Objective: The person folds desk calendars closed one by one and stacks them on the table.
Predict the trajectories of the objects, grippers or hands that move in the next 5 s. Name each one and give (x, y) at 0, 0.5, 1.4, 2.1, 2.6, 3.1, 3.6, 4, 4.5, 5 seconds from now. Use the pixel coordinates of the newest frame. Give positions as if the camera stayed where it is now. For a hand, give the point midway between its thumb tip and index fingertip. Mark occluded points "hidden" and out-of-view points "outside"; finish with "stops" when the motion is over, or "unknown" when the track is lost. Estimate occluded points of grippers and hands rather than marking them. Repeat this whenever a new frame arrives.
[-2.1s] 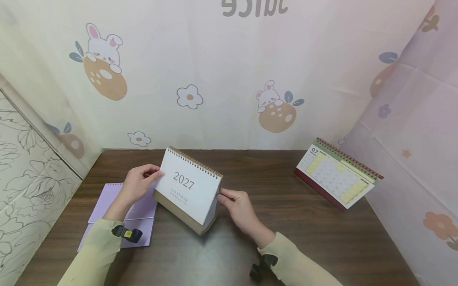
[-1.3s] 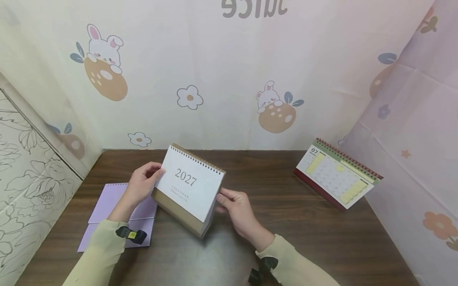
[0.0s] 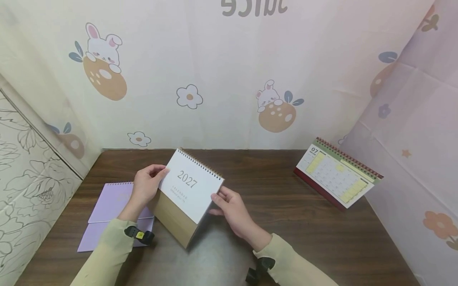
white 2027 desk calendar with brown base: (187, 199) (187, 200) (197, 205) (200, 206) stops
left hand: (173, 169) (174, 173) (179, 187) (181, 195) (181, 199) (181, 199) (182, 199) (182, 200) (191, 201) (203, 209)
right hand: (216, 190) (223, 188) (233, 186) (235, 186) (233, 190) (234, 190) (237, 190) (235, 194) (228, 204) (218, 216)

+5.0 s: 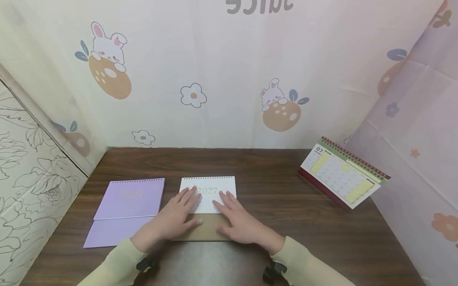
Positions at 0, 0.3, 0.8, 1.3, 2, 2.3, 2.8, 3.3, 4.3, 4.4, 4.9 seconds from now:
left hand: (207, 208) (208, 211) (208, 213) (209, 214) (211, 214) (210, 214) (205, 206) (191, 192) (186, 199) stops

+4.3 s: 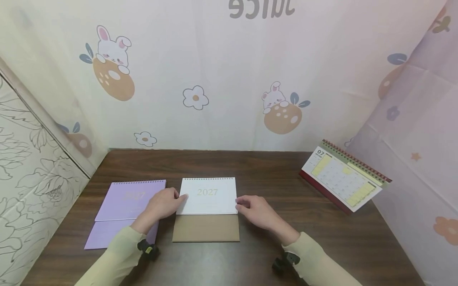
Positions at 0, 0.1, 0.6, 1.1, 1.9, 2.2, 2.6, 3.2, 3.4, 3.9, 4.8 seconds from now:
white 2027 desk calendar with brown base: (208, 208) (208, 208) (208, 207) (207, 204) (205, 204) (205, 206) (202, 207) (197, 208) (192, 208) (180, 213) (163, 215)
left hand: (187, 200) (187, 200) (187, 197) (189, 191) (188, 187) (187, 187) (183, 189) (177, 191) (174, 193) (163, 197) (147, 198)
right hand: (242, 206) (242, 206) (242, 207) (242, 207) (244, 198) (244, 198) (241, 199) (234, 200) (230, 200) (218, 203) (202, 206)

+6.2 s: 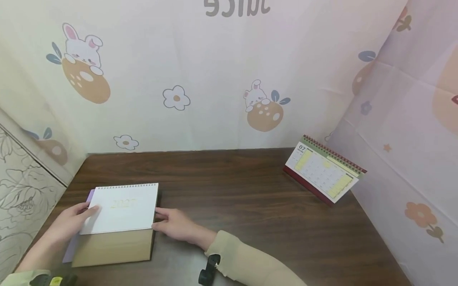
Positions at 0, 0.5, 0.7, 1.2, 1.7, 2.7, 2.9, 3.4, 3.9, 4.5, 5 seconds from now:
white 2027 desk calendar with brown base: (119, 222) (111, 223) (109, 223) (105, 222) (104, 220) (109, 219) stops
left hand: (95, 203) (88, 204) (86, 205) (84, 204) (82, 204) (88, 204) (89, 202) (92, 194) (113, 183) (165, 177) (196, 175)
right hand: (158, 218) (149, 219) (145, 219) (138, 220) (137, 214) (141, 218) (142, 217) (163, 207) (196, 195) (253, 183) (293, 168)

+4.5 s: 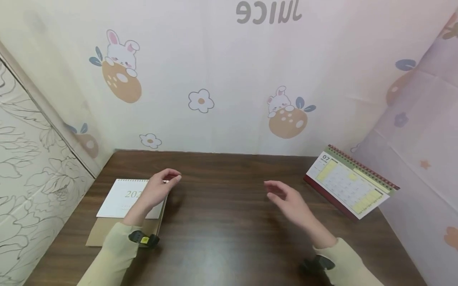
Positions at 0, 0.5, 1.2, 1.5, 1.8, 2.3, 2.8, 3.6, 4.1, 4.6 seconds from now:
yellow and green desk calendar with red base: (349, 184) (349, 184) (349, 184) (349, 184) (349, 184) (341, 185) (329, 188) (309, 194) (293, 196) (281, 198)
left hand: (186, 177) (216, 177) (230, 175) stops
right hand: (273, 190) (316, 178) (375, 169) (387, 169) (397, 173) (390, 176) (377, 176) (354, 176) (333, 177) (320, 178)

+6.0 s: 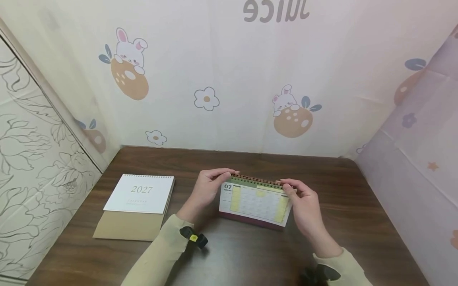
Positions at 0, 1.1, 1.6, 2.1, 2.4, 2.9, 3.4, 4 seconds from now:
yellow and green desk calendar with red base: (255, 202) (238, 202) (226, 200) (220, 197) (217, 194) (213, 193) stops
left hand: (241, 174) (222, 175) (211, 168) (209, 161) (208, 157) (207, 153) stops
right hand: (289, 183) (274, 192) (259, 195) (251, 196) (245, 196) (235, 198) (232, 199) (242, 202)

